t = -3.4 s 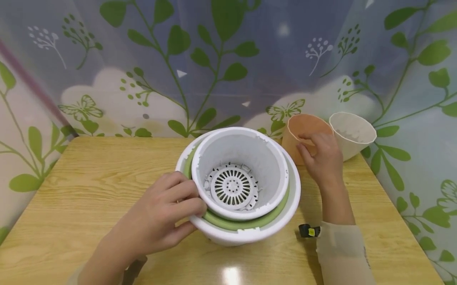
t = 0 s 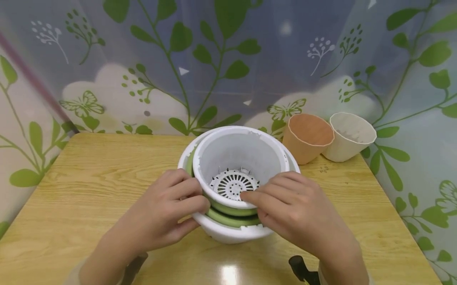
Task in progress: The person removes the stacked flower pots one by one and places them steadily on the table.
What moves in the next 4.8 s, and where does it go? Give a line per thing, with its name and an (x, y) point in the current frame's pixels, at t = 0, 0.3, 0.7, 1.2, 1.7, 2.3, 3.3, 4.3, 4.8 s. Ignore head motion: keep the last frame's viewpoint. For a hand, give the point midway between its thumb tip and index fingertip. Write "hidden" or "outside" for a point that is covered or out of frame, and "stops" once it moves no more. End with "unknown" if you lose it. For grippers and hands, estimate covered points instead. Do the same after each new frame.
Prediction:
small white flower pot: (240, 169) (241, 169) (241, 165) (244, 162) (256, 152) (282, 128) (326, 95) (298, 112) (278, 124)
medium green flower pot: (233, 211) (233, 211) (233, 211) (233, 211) (233, 211) (233, 211) (233, 211) (233, 211) (236, 180)
large green flower pot with label: (231, 222) (231, 222) (231, 222) (231, 222) (231, 222) (231, 222) (231, 222) (231, 222) (236, 229)
right hand: (252, 195) (252, 194) (254, 191) (261, 187) (278, 187) (309, 176) (333, 137) (301, 134) (279, 143)

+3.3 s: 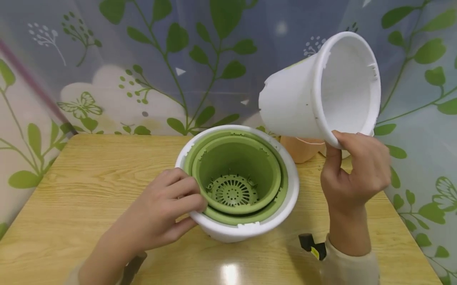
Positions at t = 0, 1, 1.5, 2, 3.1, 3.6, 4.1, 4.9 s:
small white flower pot: (320, 93) (293, 110) (273, 123) (266, 128) stops
medium green flower pot: (236, 174) (236, 174) (231, 180) stops
large green flower pot with label: (234, 219) (234, 219) (231, 228) stops
large white flower pot: (234, 233) (235, 233) (232, 240) stops
left hand: (204, 210) (204, 210) (196, 215) stops
right hand: (327, 135) (296, 133) (275, 142) (269, 150) (267, 148) (265, 146) (266, 146) (278, 139)

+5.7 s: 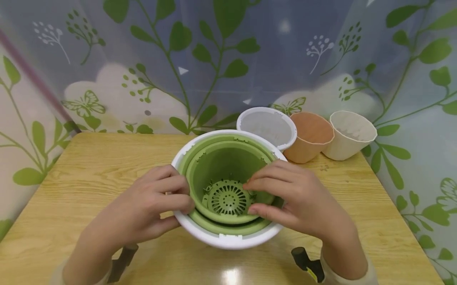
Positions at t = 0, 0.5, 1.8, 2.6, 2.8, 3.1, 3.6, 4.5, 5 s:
medium green flower pot: (231, 181) (231, 181) (232, 180) (233, 177) (238, 177) (236, 178) (233, 175) (234, 169) (234, 161)
right hand: (246, 196) (240, 212) (241, 216) (243, 210) (243, 212) (243, 211) (246, 200) (257, 193) (263, 187)

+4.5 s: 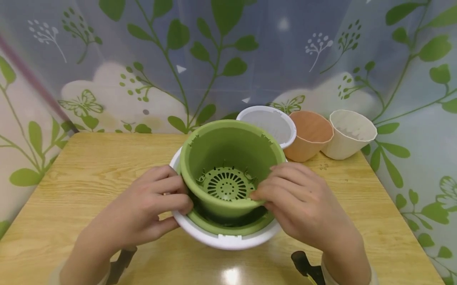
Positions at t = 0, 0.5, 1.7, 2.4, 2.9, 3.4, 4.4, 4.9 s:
medium green flower pot: (232, 169) (232, 160) (277, 118) (293, 98) (310, 98) (334, 110) (363, 151) (358, 168)
right hand: (256, 193) (262, 187) (321, 168) (326, 154) (328, 138) (353, 142) (376, 170) (367, 176)

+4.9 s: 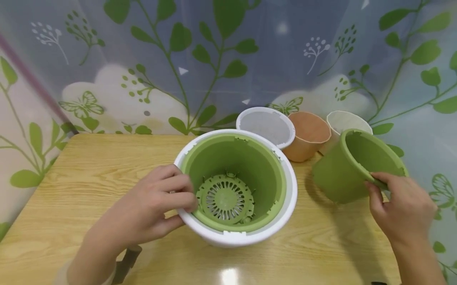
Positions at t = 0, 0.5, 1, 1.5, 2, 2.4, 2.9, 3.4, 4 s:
right hand: (365, 175) (359, 177) (355, 182) (351, 181) (325, 167) (288, 166) (252, 198) (242, 217) (244, 225)

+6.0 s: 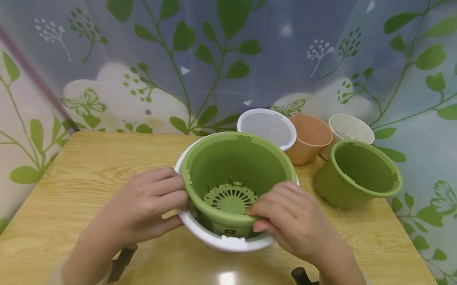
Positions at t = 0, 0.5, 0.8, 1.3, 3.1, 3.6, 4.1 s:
large green flower pot with label: (237, 180) (240, 183) (239, 180) (248, 177) hidden hidden hidden
large white flower pot: (230, 244) (230, 244) (228, 245) (229, 245) (223, 200) (233, 194) (217, 189)
left hand: (191, 207) (193, 207) (190, 207) (192, 209) (193, 208) (189, 209) (173, 206)
right hand: (251, 217) (251, 212) (260, 208) (278, 211) unknown

